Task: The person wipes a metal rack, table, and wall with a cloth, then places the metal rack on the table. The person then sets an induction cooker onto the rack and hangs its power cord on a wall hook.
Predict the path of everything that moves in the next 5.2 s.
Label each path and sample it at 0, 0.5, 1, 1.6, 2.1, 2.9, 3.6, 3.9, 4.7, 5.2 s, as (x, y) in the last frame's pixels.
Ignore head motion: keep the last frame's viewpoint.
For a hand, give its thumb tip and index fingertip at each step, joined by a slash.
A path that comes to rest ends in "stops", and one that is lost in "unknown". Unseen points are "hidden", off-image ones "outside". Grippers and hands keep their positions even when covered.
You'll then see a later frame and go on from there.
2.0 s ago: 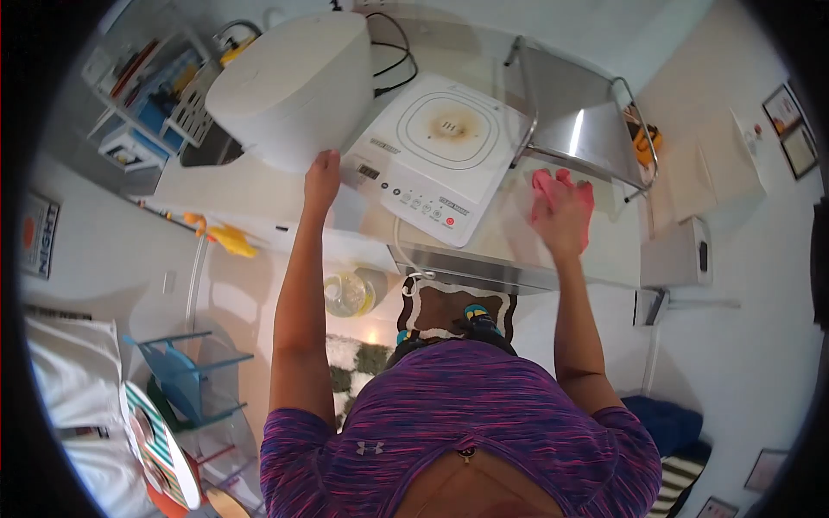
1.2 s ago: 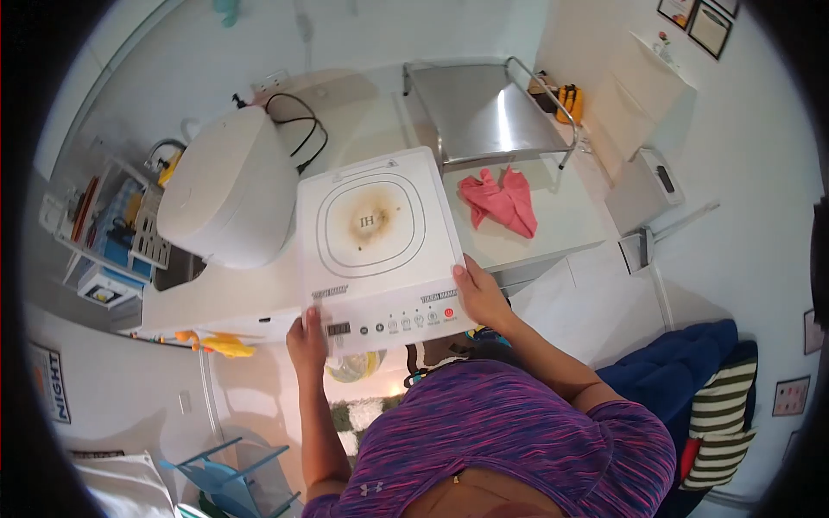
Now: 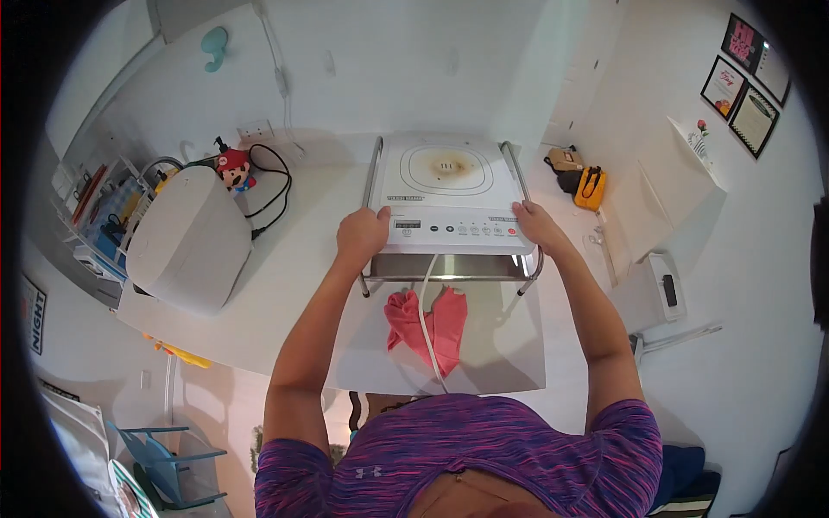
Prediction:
white power cord: (424, 317) (424, 317) (424, 317) (424, 317) (424, 317) (416, 337) (396, 179) (427, 160) (350, 313) (364, 277)
left hand: (387, 206)/(372, 224) (385, 224)/(377, 227) (399, 267)/(392, 224) (366, 234)/(370, 236) (368, 236)/(368, 236) (410, 380)/(424, 369) (353, 184)/(358, 183) (328, 227)/(327, 231) (279, 237)/(290, 239) (282, 215)/(291, 210)
right hand: (513, 200)/(512, 211) (502, 212)/(512, 219) (501, 217)/(511, 225) (512, 216)/(509, 213) (550, 215)/(549, 208) (436, 402)/(437, 396) (564, 341)/(563, 340) (560, 197)/(553, 197) (425, 271)/(387, 236) (428, 259)/(404, 231)

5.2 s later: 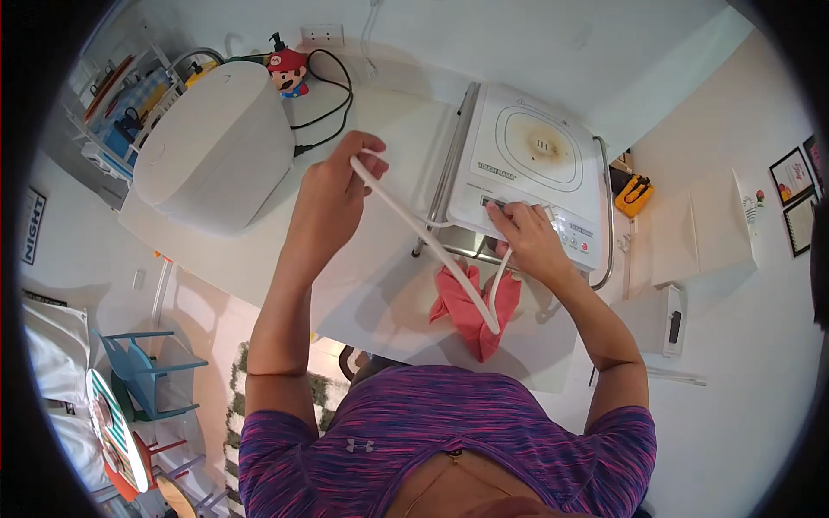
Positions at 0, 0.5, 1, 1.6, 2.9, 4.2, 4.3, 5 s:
white power cord: (434, 243) (443, 220) (433, 174) (435, 149) (611, 21) (619, 5) (617, 4) (620, 28)
left hand: (368, 153)/(379, 149) (375, 158)/(396, 145) (366, 126)/(381, 104) (385, 75)/(401, 54) (559, 24)/(558, 30) (542, 3)/(530, 6) (547, 3)/(536, 7) (528, 64)/(543, 39)
right hand: (505, 240)/(493, 206) (512, 219)/(503, 185) (524, 227)/(516, 181) (531, 225)/(522, 179) (560, 66)/(540, 63) (586, 75)/(587, 73) (584, 77)/(586, 77) (583, 79)/(576, 91)

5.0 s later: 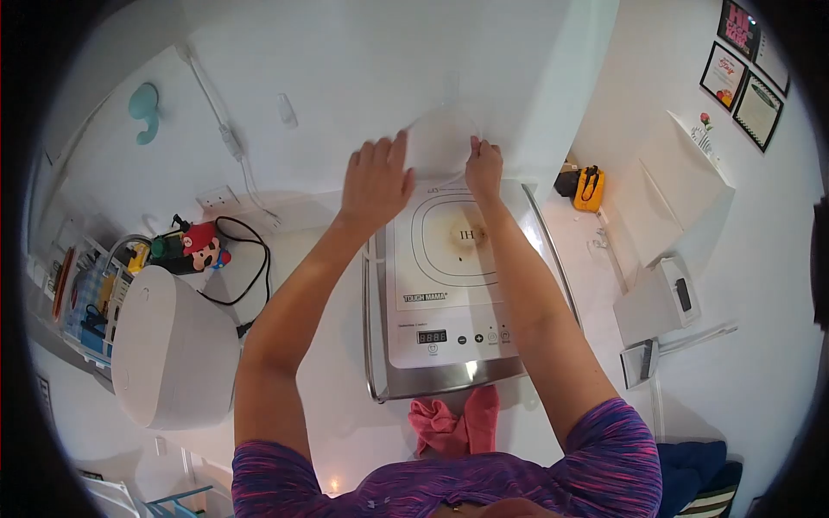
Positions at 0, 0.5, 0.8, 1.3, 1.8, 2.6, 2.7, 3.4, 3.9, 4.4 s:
white induction cooker: (459, 269) (459, 269) (459, 269) (459, 269) (459, 269) (472, 278) (472, 280) (469, 274) (469, 272) (466, 281)
pink cloth: (456, 423) (456, 423) (456, 423) (456, 423) (490, 433) (567, 362) stops
white power cord: (438, 110) (420, 97) (451, 216) stops
left hand: (402, 161)/(403, 124) (391, 133)/(411, 106) (400, 150)/(397, 116) (327, 276)/(310, 245) (365, 388)/(354, 365) (456, 386)/(400, 335) (449, 382)/(401, 341) (415, 371)/(387, 344) (403, 348)/(381, 332) (400, 362)/(379, 344)
right hand: (477, 131)/(477, 147) (462, 147)/(469, 161) (456, 164)/(484, 158) (475, 395)/(466, 370) (518, 426)/(510, 420) (556, 354)/(567, 308) (558, 353)/(568, 308) (561, 348)/(563, 310) (564, 347)/(563, 300) (558, 355)/(563, 313)

